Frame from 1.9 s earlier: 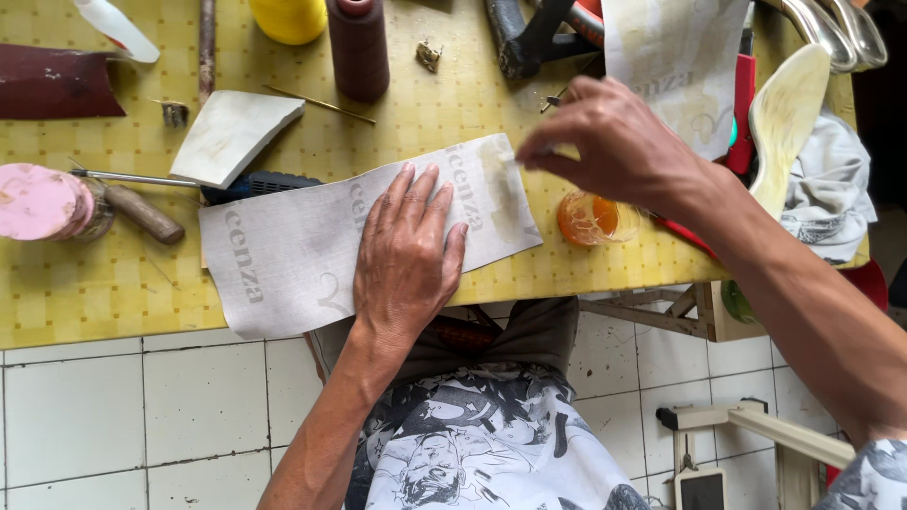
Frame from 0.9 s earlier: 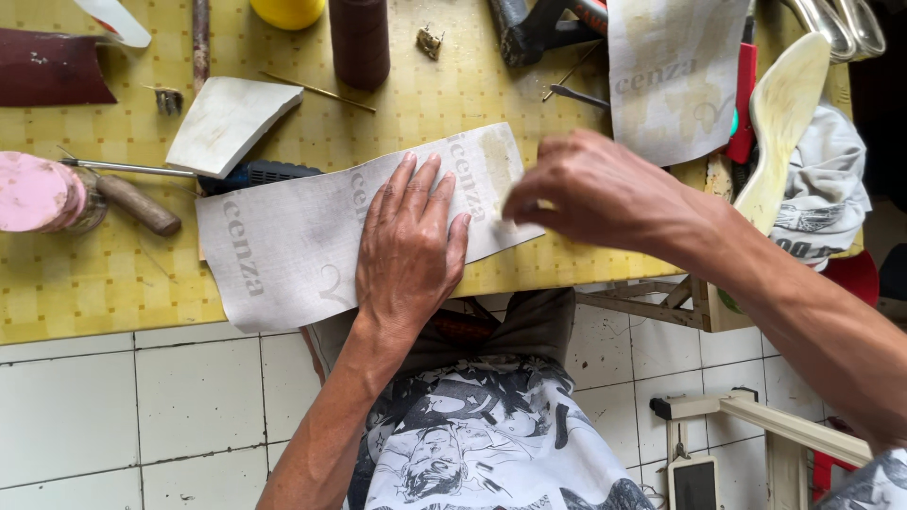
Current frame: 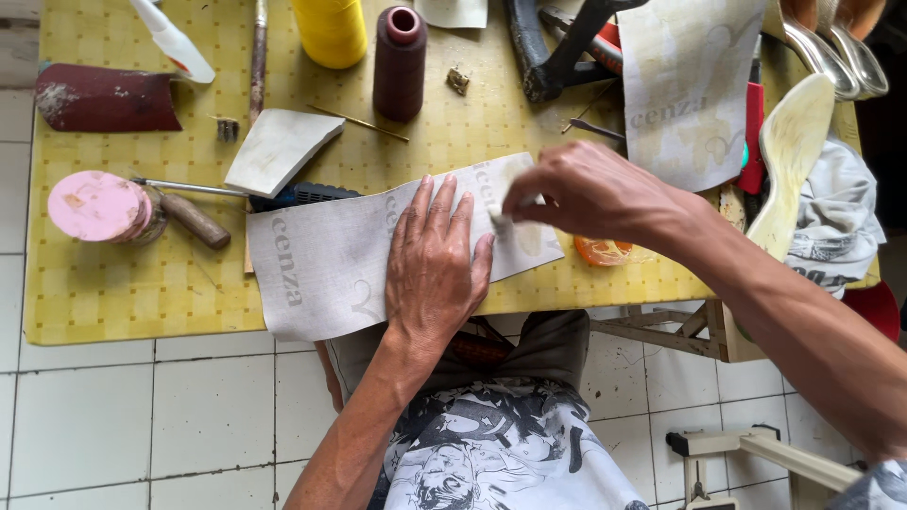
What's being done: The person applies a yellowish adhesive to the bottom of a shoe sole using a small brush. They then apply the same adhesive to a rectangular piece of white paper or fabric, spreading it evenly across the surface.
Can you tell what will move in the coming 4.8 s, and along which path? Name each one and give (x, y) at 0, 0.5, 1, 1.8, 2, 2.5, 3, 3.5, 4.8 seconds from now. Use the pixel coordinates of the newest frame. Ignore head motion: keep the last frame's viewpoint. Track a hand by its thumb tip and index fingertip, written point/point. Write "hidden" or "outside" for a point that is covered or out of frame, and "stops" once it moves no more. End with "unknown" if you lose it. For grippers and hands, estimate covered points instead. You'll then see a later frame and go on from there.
white printed fabric strip: (402, 248) (399, 248) (400, 247) (406, 244) (411, 244) (439, 248) (440, 261) (460, 302) (489, 277)
small white glue brush: (507, 211) (526, 187) (520, 174) (617, 273) (646, 317) (683, 224) (657, 221) (702, 231) (460, 236)
left hand: (488, 237)/(466, 197) (487, 237)/(465, 196) (485, 235)/(466, 195) (500, 268)/(477, 211) (478, 241)/(454, 192) (390, 224)/(374, 179) (398, 231)/(382, 231) (408, 300)/(393, 293) (457, 318)/(447, 358)
right hand: (516, 204)/(514, 210) (532, 195)/(531, 198) (521, 186)/(516, 179) (618, 287)/(618, 281) (646, 333)/(642, 309) (676, 235)/(678, 217) (647, 229)/(644, 209) (701, 237)/(698, 219) (461, 245)/(445, 228)

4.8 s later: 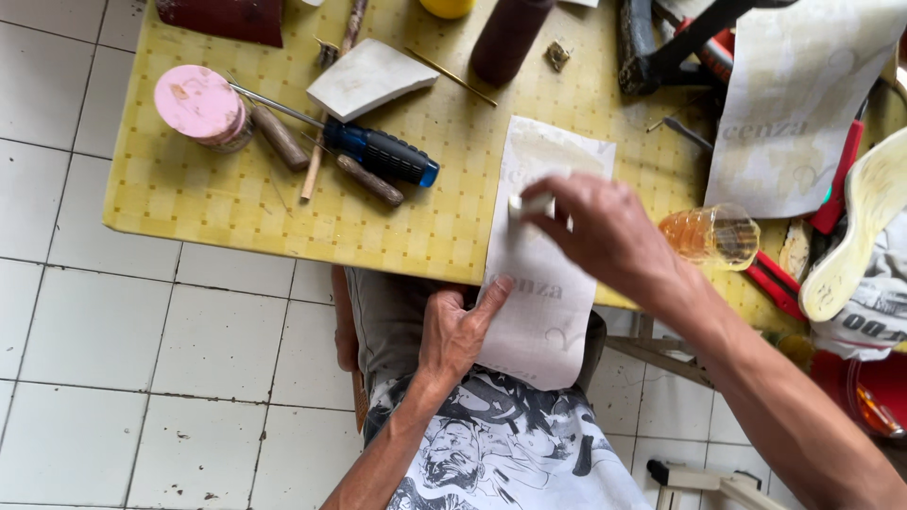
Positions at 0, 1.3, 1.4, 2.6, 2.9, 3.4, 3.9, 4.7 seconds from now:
small white glue brush: (530, 205) (770, 230) (763, 228) (593, 186) (584, 183) (559, 201) (611, 185) (621, 217)
left hand: (504, 288)/(484, 325) (514, 287)/(465, 326) (519, 291)/(465, 324) (507, 279)/(491, 323) (507, 280)/(490, 322) (509, 282)/(491, 329) (505, 284)/(492, 326) (505, 279)/(496, 321)
right hand: (528, 214)/(517, 194) (754, 247)/(765, 219) (742, 246)/(750, 222) (589, 202)/(587, 182) (580, 210)/(574, 193) (556, 221)/(550, 205) (604, 218)/(596, 199) (627, 226)/(619, 213)

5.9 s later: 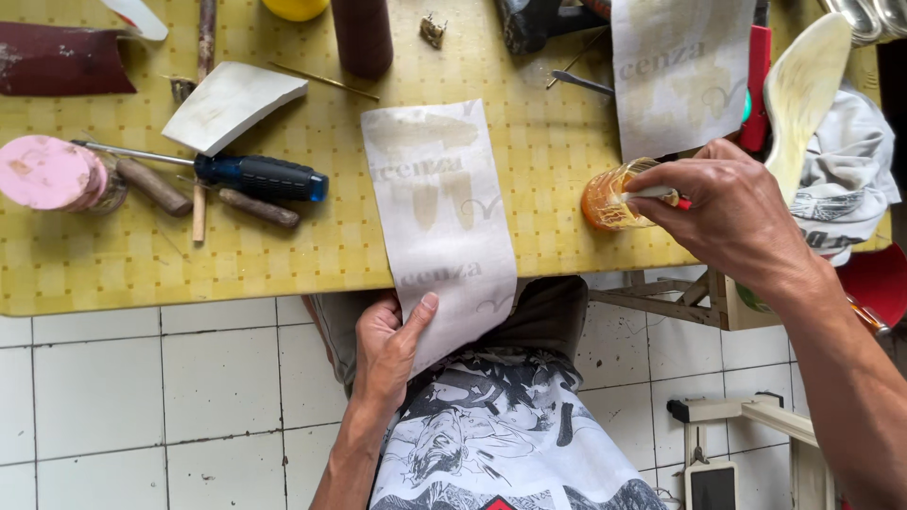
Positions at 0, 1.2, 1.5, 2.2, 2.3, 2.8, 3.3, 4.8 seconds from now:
small white glue brush: (646, 193) (494, 178) (495, 160) (470, 109) (457, 149) (425, 153) (482, 187) (687, 180)
left hand: (432, 297)/(434, 307) (419, 290)/(416, 317) (420, 290)/(415, 318) (419, 288)/(411, 321) (419, 287)/(411, 321) (419, 284)/(406, 324) (419, 286)/(412, 325) (423, 294)/(428, 311)
right hand: (632, 210)/(629, 185) (502, 188)/(488, 185) (500, 171)/(487, 169) (469, 129)/(457, 113) (458, 145)/(447, 137) (425, 164)/(414, 151) (485, 186)/(472, 179) (685, 188)/(692, 166)

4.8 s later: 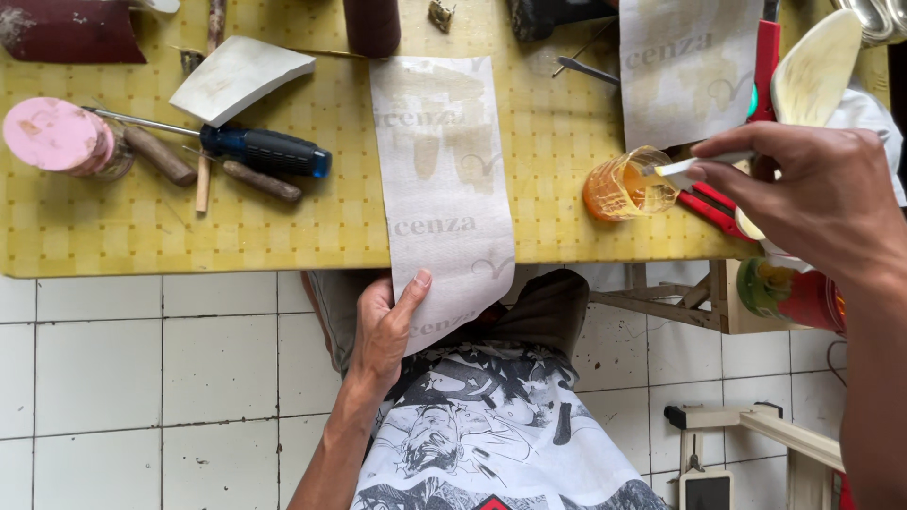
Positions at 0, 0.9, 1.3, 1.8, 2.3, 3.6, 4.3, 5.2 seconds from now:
small white glue brush: (694, 167) (410, 177) (406, 160) (404, 173) (397, 183) (404, 204) (680, 162) (705, 207)
left hand: (426, 274)/(430, 292) (415, 266)/(410, 308) (416, 268)/(413, 311) (418, 268)/(414, 311) (421, 269)/(419, 308) (420, 267)/(415, 308) (401, 287)/(403, 306) (451, 323)/(462, 322)
right hand: (693, 176)/(700, 154) (413, 197)/(396, 161) (408, 186)/(393, 167) (400, 185)/(387, 171) (401, 193)/(385, 182) (401, 213)/(390, 202) (664, 178)/(669, 155) (704, 217)/(702, 182)

